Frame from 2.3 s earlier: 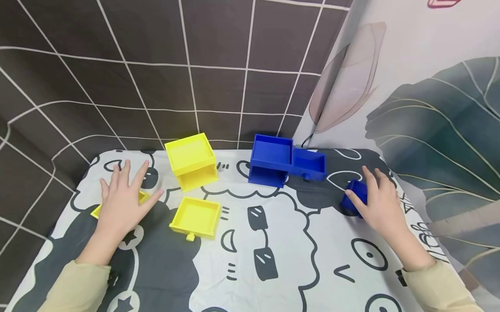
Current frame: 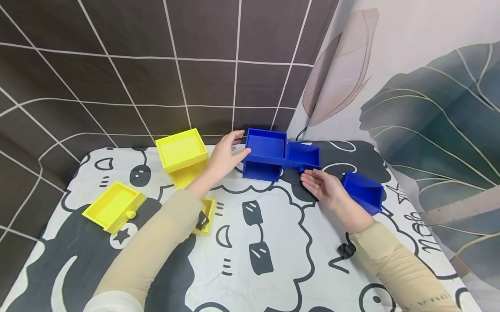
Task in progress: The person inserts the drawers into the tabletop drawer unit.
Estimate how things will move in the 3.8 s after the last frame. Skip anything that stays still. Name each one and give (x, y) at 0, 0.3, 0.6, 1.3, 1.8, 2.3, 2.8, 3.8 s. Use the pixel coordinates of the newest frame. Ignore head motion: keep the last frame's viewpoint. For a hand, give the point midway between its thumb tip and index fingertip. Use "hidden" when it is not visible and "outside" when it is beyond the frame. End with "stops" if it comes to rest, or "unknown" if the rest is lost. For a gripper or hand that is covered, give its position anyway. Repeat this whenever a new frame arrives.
blue drawer: (303, 156) (303, 156) (303, 156) (303, 157) (303, 157) (306, 159) (307, 165) (300, 182)
right hand: (313, 171) (308, 175) (307, 174) (305, 168) (306, 167) (310, 168) (314, 174) (309, 197)

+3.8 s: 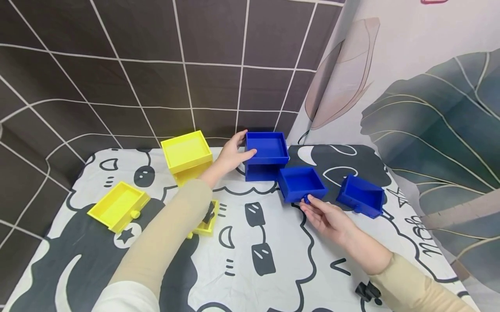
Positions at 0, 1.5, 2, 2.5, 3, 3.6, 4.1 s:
blue drawer: (302, 184) (271, 180) (270, 178) (268, 175) (267, 173) (266, 169) (266, 168)
right hand: (311, 198) (277, 195) (276, 192) (272, 185) (270, 179) (270, 170) (271, 171)

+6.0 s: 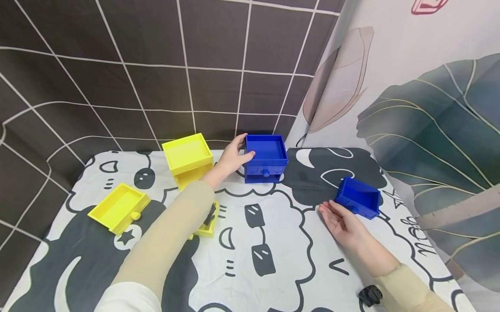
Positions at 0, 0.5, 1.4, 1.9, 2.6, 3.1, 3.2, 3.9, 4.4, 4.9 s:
blue drawer: (358, 198) (358, 198) (358, 198) (358, 196) (357, 195) (355, 195) (353, 195) (334, 191) (313, 190) (292, 192)
right hand: (333, 202) (347, 209) (361, 215) (363, 210) (357, 209) (356, 208) (354, 208) (336, 205) (316, 206) (296, 206)

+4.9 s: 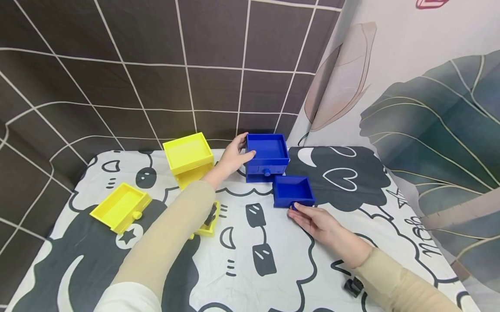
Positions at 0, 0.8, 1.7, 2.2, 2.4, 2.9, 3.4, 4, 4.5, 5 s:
blue drawer: (293, 192) (272, 191) (268, 187) (267, 184) (266, 182) (265, 177) (265, 177) (271, 174) stops
right hand: (297, 206) (276, 205) (272, 198) (269, 194) (269, 190) (268, 179) (272, 181) (278, 170) (259, 149) (235, 137)

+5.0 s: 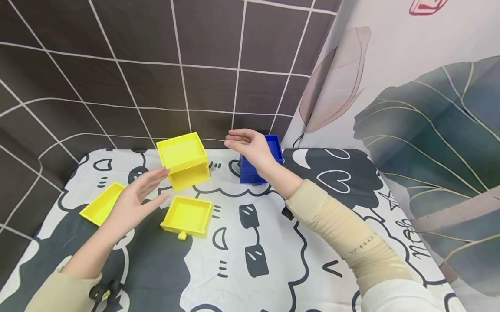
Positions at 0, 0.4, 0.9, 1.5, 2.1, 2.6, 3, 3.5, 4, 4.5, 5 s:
yellow drawer: (187, 216) (187, 216) (187, 216) (187, 216) (187, 216) (188, 215) (184, 207) (186, 189) (186, 182) stops
left hand: (169, 184) (146, 209) (153, 232) (184, 241) (192, 239) (193, 236) (191, 226) (192, 207) (194, 197) (193, 195) (193, 190)
right hand: (230, 138) (211, 136) (204, 137) (196, 137) (200, 138) (205, 138) (209, 139) stops

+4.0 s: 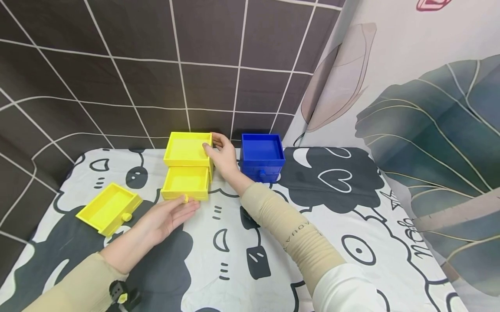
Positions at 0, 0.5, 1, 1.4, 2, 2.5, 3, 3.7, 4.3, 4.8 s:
yellow drawer: (186, 183) (186, 181) (185, 179) (187, 179) (187, 175) (188, 173) stops
left hand: (194, 198) (193, 196) (193, 191) (196, 192) (195, 183) (196, 177) (197, 172) (195, 177) (185, 196) (176, 209)

